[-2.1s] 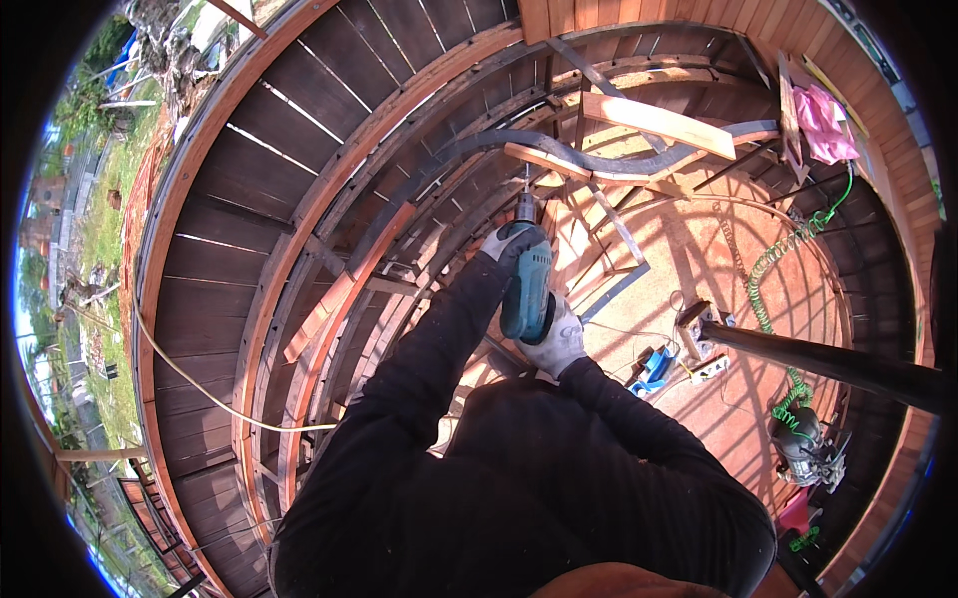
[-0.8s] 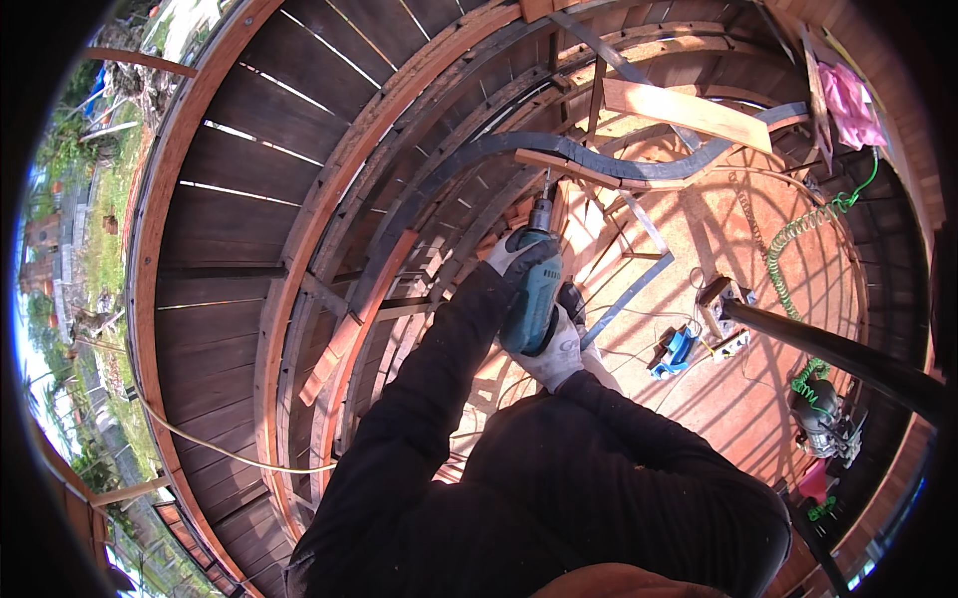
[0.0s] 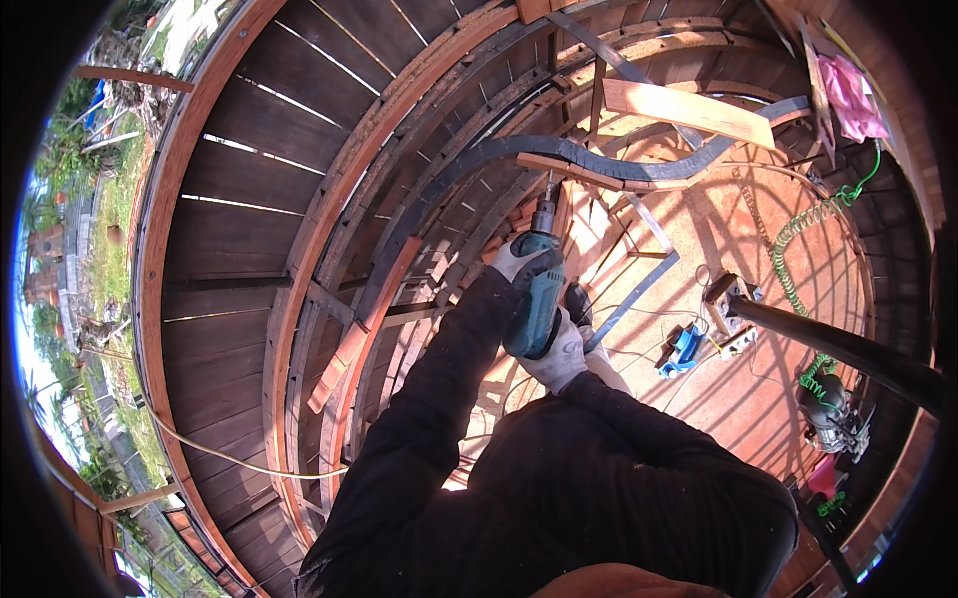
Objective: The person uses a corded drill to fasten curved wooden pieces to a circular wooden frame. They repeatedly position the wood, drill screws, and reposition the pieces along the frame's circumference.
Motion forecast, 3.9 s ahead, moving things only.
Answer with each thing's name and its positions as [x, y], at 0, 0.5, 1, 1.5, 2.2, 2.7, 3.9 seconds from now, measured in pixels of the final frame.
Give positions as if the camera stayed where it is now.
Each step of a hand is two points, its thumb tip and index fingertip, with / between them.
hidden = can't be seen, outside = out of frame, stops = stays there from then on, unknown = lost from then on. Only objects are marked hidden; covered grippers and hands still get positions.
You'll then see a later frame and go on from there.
right hand: [515, 343]/[540, 310] [512, 343]/[538, 307] [512, 341]/[537, 298] [513, 340]/[540, 296] [514, 336]/[542, 290] [524, 342]/[553, 296] [524, 349]/[535, 318]

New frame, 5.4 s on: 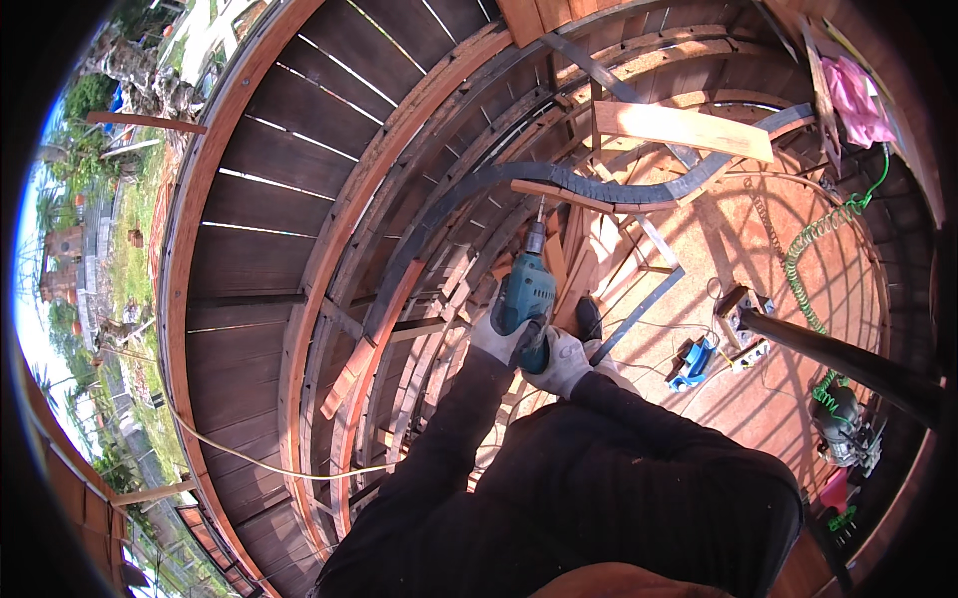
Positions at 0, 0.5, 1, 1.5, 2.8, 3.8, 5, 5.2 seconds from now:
left hand: [538, 321]/[521, 287] [533, 316]/[516, 289] [536, 315]/[519, 282] [531, 315]/[516, 285] [537, 310]/[528, 282] [530, 305]/[508, 274] [543, 302]/[518, 274] [540, 302]/[518, 273]
right hand: [525, 368]/[537, 333] [522, 365]/[534, 335] [520, 365]/[535, 334] [520, 362]/[533, 332] [520, 359]/[543, 309] [514, 354]/[535, 322] stops

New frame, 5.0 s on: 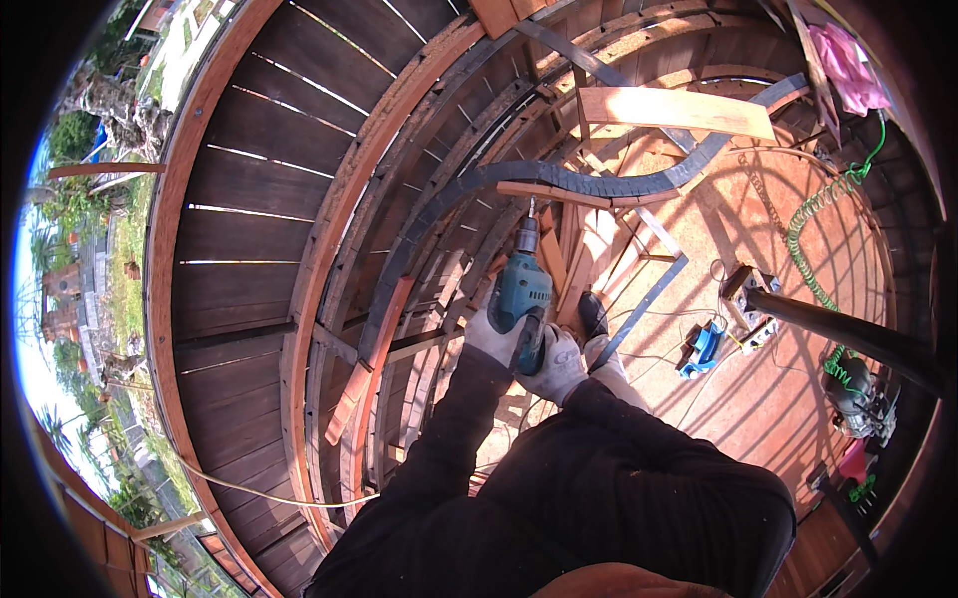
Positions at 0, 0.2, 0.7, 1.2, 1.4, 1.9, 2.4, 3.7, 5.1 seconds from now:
teal corded drill: [522, 293] [522, 292] [522, 293] [521, 293] [520, 294] [522, 290] [523, 294] [563, 407] [606, 392]
loose wooden plank: [678, 109] [678, 109] [678, 109] [678, 109] [678, 109] [678, 109] [678, 109] [678, 109] [578, 65]
left hand: [543, 311]/[514, 282] [540, 312]/[514, 281] [535, 311]/[514, 286] [540, 310]/[517, 279] [537, 311]/[518, 281] [535, 308]/[524, 286] [537, 308]/[527, 286] [585, 425]/[550, 405] [629, 392]/[600, 403]
right hand: [513, 370]/[537, 326] [514, 368]/[535, 327] [516, 366]/[533, 331] [518, 369]/[535, 331] [517, 372]/[533, 335] [519, 366]/[537, 332] [524, 369]/[542, 330] [590, 211]/[570, 170] [672, 107]/[633, 96]

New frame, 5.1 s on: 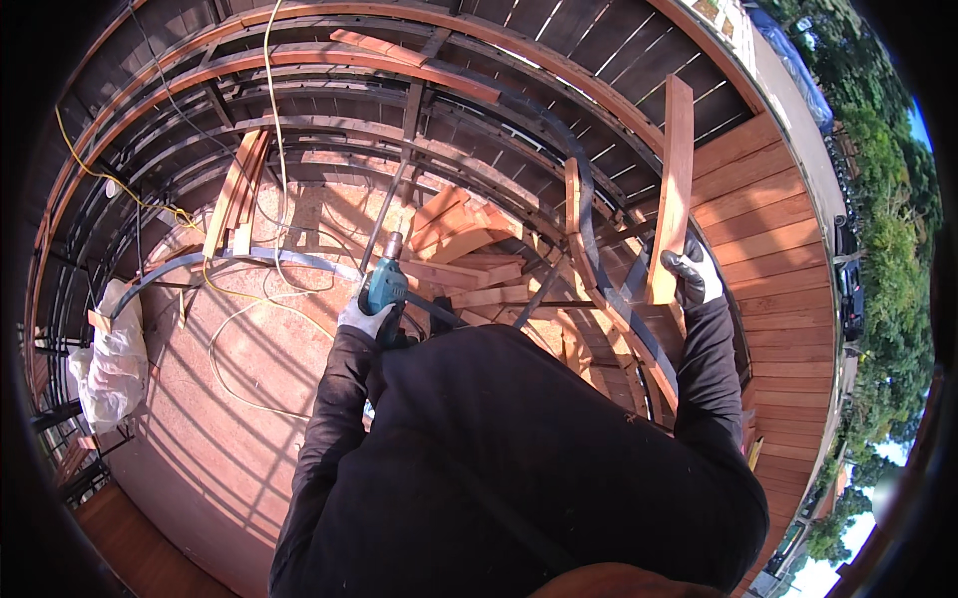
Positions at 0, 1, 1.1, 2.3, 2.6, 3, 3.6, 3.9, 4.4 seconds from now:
teal corded drill: [385, 286] [363, 307] [360, 305] [397, 266] [382, 271] [356, 285] [348, 292] [354, 293] [356, 294]
loose wooden plank: [674, 187] [555, 126] [563, 112] [638, 264] stops
left hand: [392, 307]/[370, 286] [372, 324]/[349, 305] [370, 321]/[349, 301] [398, 292]/[395, 258] [386, 294]/[378, 266] [362, 307]/[352, 284] [358, 309]/[343, 288] [365, 307]/[348, 282] [365, 308]/[350, 280]
right hand: [661, 251]/[658, 229] [628, 155]/[599, 121] [632, 156]/[614, 115] [649, 294]/[670, 289] [581, 241]/[605, 224] [570, 196]/[573, 194] [544, 260]/[567, 226] [534, 288]/[536, 260] [529, 210]/[544, 186]

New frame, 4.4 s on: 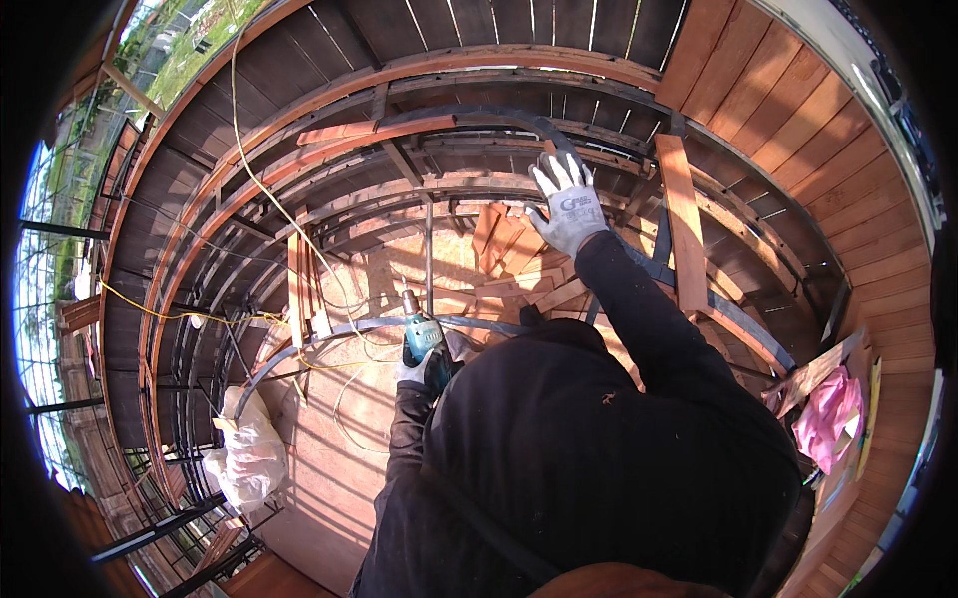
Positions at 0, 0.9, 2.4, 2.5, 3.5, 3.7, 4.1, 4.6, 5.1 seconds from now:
teal corded drill: [424, 339] [423, 331] [432, 306] [429, 310] [451, 298] [468, 303] [507, 326] [590, 351] [610, 360]
left hand: [435, 350]/[416, 329] [434, 342]/[419, 324] [446, 321]/[433, 303] [445, 325]/[431, 304] [445, 321]/[453, 300] [459, 324]/[470, 302] [497, 350]/[504, 320] [579, 374]/[579, 334] [615, 382]/[603, 351]
right hand: [531, 212]/[539, 181] [553, 164]/[585, 153] [565, 180]/[573, 150] [576, 185]/[592, 154] [485, 356]/[501, 329] [552, 359]/[567, 348] [793, 446]/[796, 441] [842, 400]/[839, 396] [836, 399]/[837, 396]

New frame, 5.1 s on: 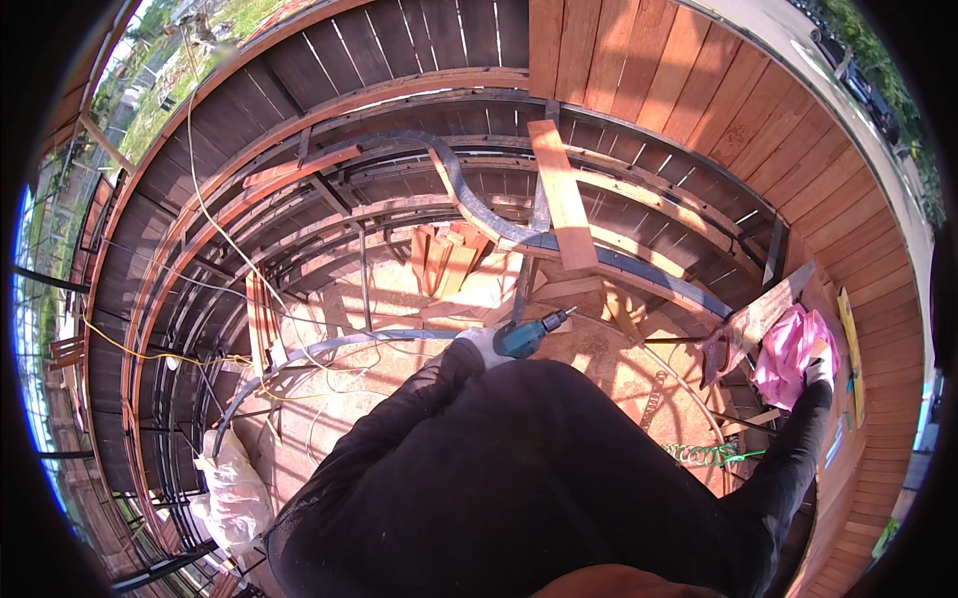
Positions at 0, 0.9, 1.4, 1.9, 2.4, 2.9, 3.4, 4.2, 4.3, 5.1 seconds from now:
teal corded drill: [521, 338] [484, 343] [391, 313] [354, 296] [342, 282] [314, 275] [363, 240] [395, 227] [395, 227] [401, 231]
small metal screw: hidden hidden [444, 258] [390, 243] [383, 233] [339, 236] [400, 175] [439, 172] [440, 173] [451, 176]
left hand: [526, 357]/[515, 332] [484, 372]/[473, 325] [387, 343]/[388, 292] [340, 323]/[351, 278] [333, 308]/[346, 266] [301, 297]/[320, 258] [354, 243]/[369, 240] [387, 223]/[403, 224] [388, 223]/[404, 224] [405, 221]/[415, 224]
right hand: [814, 349]/[815, 347] [800, 323]/[801, 310] [467, 252]/[456, 242] [399, 239]/[397, 233] [393, 236]/[388, 228] [346, 235]/[345, 230] [342, 300]/[379, 259] [365, 274]/[399, 261] stops

